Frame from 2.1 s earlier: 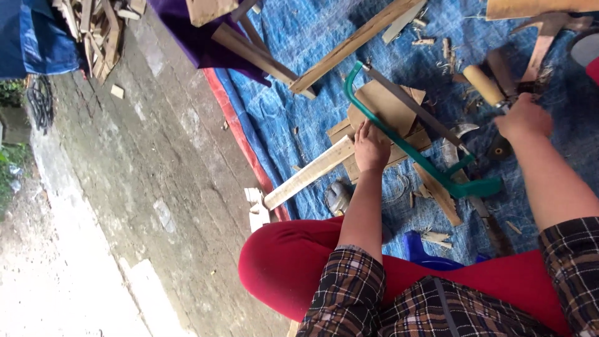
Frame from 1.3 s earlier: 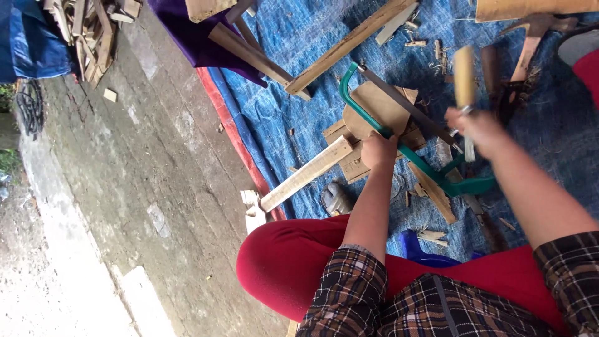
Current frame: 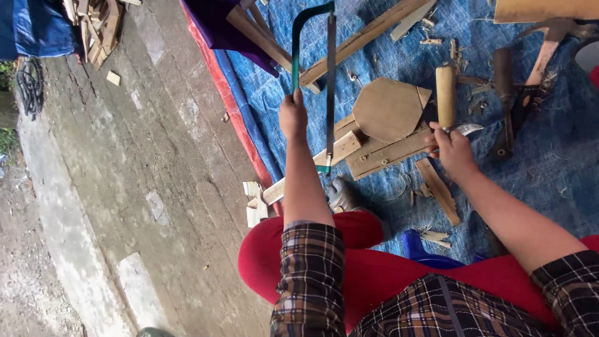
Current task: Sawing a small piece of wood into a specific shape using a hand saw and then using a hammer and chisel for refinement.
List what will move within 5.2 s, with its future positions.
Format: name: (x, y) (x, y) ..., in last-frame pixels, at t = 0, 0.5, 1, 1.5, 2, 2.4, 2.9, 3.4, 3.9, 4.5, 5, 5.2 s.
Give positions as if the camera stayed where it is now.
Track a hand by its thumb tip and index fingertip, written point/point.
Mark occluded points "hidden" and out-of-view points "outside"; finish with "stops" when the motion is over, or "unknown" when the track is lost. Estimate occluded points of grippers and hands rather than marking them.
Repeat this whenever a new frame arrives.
green hacksaw: (309, 94) (315, 104) stops
chisel with light wooden handle: (446, 106) (453, 80) (437, 69) (437, 88) (451, 79) (554, 118) (501, 93) (418, 115) (358, 114) (379, 116) (390, 123) (395, 130)
octagonal wood piece: (388, 110) (388, 110) (389, 113) (399, 134) (404, 131) (488, 101) (430, 141) (388, 146) (382, 142) stops
slatted wooden board: (382, 150) (382, 150) (382, 150) (362, 127) (377, 115) (381, 118) (356, 90) stops
short brown wood strip: (438, 191) (438, 191) (438, 191) (438, 191) (438, 191) (438, 191) (438, 191) (438, 191) (438, 191) (426, 166) (424, 167) (421, 168)
left hand: (300, 89)/(300, 100) (306, 107)/(300, 117) (306, 108)/(294, 112) (399, 118)/(386, 103) (402, 129)/(376, 110) (401, 145)/(415, 124) (373, 113)/(371, 97) (409, 142)/(404, 129) (373, 115)/(367, 116) (396, 117)/(385, 118) (408, 122)/(386, 122) (412, 127)/(390, 128)
right hand: (437, 129)/(431, 125) (440, 104)/(442, 111) (433, 103)/(428, 92) (441, 120)/(437, 107) (444, 115)/(443, 100) (551, 99)/(548, 85) (480, 125)/(475, 116) (420, 139)/(428, 146) (485, 135)/(501, 137) (405, 171)/(415, 163) (404, 167)/(409, 172) (408, 167)/(411, 170)

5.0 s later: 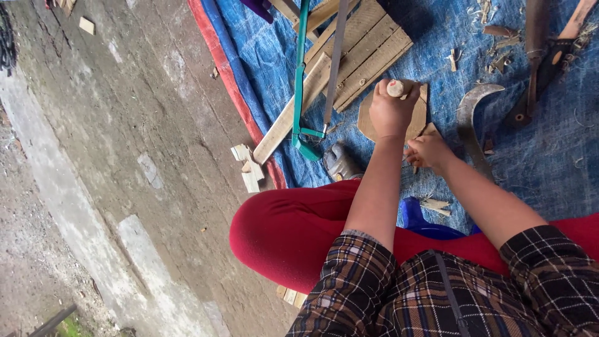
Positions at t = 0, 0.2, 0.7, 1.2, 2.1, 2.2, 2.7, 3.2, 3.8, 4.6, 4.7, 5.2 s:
chisel with light wooden handle: (398, 89) (404, 97) (436, 116) (463, 106) (510, 94) (504, 93) (490, 100) (480, 108) (468, 119) (447, 104) (441, 106) (442, 106)
octagonal wood piece: (393, 112) (393, 112) (393, 112) (397, 115) (418, 113) (419, 110) (412, 96) (411, 95) (407, 94) (398, 100) stops
short brown wood strip: (432, 139) (429, 139) (450, 166) stops
left hand: (419, 87)/(394, 87) (423, 94)/(398, 95) (429, 110)/(416, 103) (381, 138)/(367, 130) (388, 125)/(383, 121) (387, 120)/(384, 115) (394, 113)/(397, 97) (409, 122)/(415, 107) (427, 129)/(426, 105) (469, 109)/(460, 91) (458, 111)/(452, 93) (455, 112)/(452, 94)
right hand: (409, 137)/(413, 142) (413, 138)/(416, 140) (438, 115)/(433, 94) (445, 109)/(454, 93) (496, 93)/(509, 80) (488, 97)/(504, 79) (473, 101)/(491, 88) (467, 108)/(479, 96) (457, 121)/(465, 101) (457, 107)/(461, 93) (469, 113)/(473, 89) (493, 113)/(496, 104)

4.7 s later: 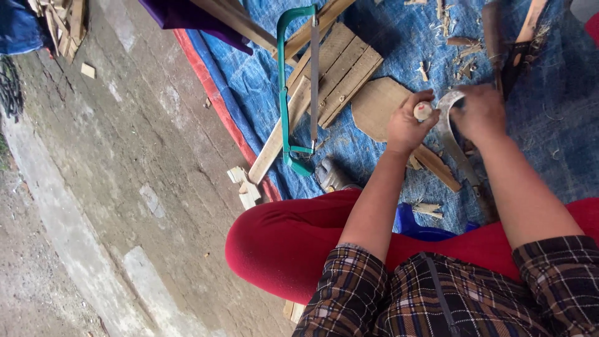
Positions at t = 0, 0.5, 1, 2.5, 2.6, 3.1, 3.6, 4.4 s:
chisel with light wooden handle: (423, 111) (424, 112) (429, 117) (435, 115) (433, 114) (425, 104) (433, 104) (422, 106)
claw hammer: (524, 41) (524, 41) (528, 37) (502, 180) (525, 192) (532, 205) (552, 233) (533, 194)
chisel with dark brown handle: (493, 45) (485, 51) (488, 62) stops
right hand: (453, 116)/(453, 94) (478, 115)/(480, 106) (484, 116)/(531, 79) (487, 160)/(486, 143) (503, 153)/(502, 146) (485, 159)/(488, 147) (502, 166)/(495, 156) (485, 149)/(487, 149)

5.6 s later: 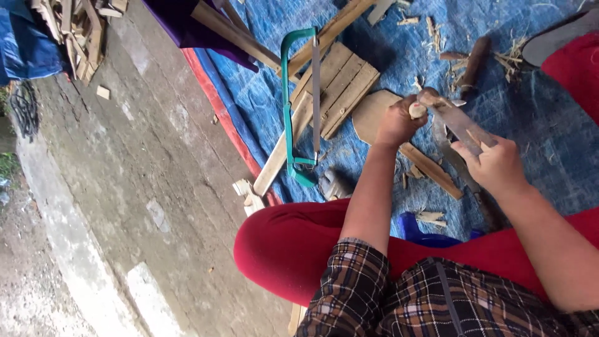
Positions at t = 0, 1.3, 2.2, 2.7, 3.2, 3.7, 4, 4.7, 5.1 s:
chisel with light wooden handle: (417, 110) (405, 100) (390, 99) (417, 92) (418, 88) (418, 93) stops
claw hammer: (461, 126) (458, 119) (477, 110) (475, 136) (480, 129) (469, 116) (501, 126) (451, 111) (477, 135)
left hand: (422, 111)/(421, 91) (419, 116)/(415, 94) (401, 99)/(385, 101) (423, 95)/(410, 87) (427, 94)/(411, 87) (425, 96)/(412, 94) stops
right hand: (459, 142)/(470, 130) (452, 144)/(454, 134) (466, 133)/(468, 134) (503, 165)/(496, 128) (476, 136)/(483, 122) (474, 130)/(481, 118) (484, 125)/(494, 128) (465, 134)/(467, 126) (469, 137)/(461, 127)

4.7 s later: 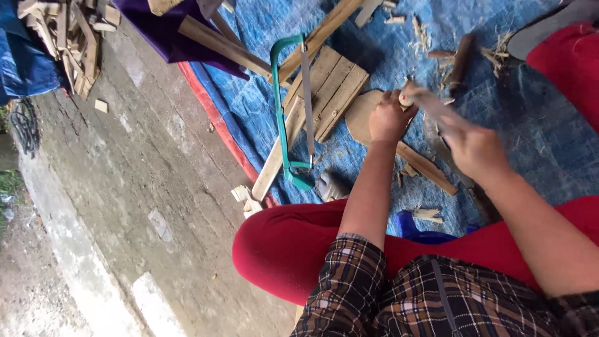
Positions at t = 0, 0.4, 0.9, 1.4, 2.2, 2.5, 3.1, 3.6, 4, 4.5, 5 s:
chisel with light wooden handle: (406, 98) (408, 98) (368, 103) (379, 104) (384, 103) (384, 103) (387, 104) (387, 104) (401, 104) stops
claw hammer: (440, 114) (467, 137) (484, 93) (479, 95) (466, 98) (467, 99) (463, 100) (463, 99) (474, 119) (463, 104) (454, 117)
left hand: (417, 104)/(401, 95) (416, 104)/(400, 96) (381, 105)/(373, 106) (390, 107)/(379, 111) (402, 106)/(387, 108) (399, 106)/(387, 106) (404, 106)/(391, 106) (402, 106)/(392, 106) (414, 109)/(400, 105) (414, 108)/(402, 100) (415, 111)/(399, 104)
right hand: (454, 136)/(455, 128) (459, 139)/(451, 129) (482, 120)/(471, 135) (480, 116)/(467, 136) (469, 121)/(458, 138) (468, 119)/(459, 140) (467, 122)/(459, 141) (465, 118)/(457, 143) (473, 136)/(465, 138) (465, 129)/(457, 130) (456, 139)/(448, 134)

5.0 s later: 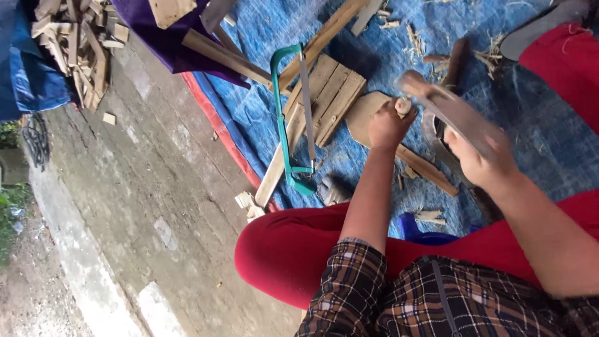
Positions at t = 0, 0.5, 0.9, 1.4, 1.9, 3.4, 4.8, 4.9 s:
chisel with light wooden handle: (403, 106) (405, 106) (401, 102) (391, 99) (402, 100) (399, 101) (404, 97) (409, 99)
claw hammer: (452, 116) (467, 128) (457, 108) (474, 103) (468, 106) (479, 99) (441, 117) (457, 128)
right hand: (455, 138)/(447, 133) (454, 134)/(446, 117) (457, 136)/(449, 137) (478, 128)/(468, 125) (469, 127)/(458, 137) (478, 122)/(463, 134) (451, 136)/(446, 132) (450, 143)/(442, 132)

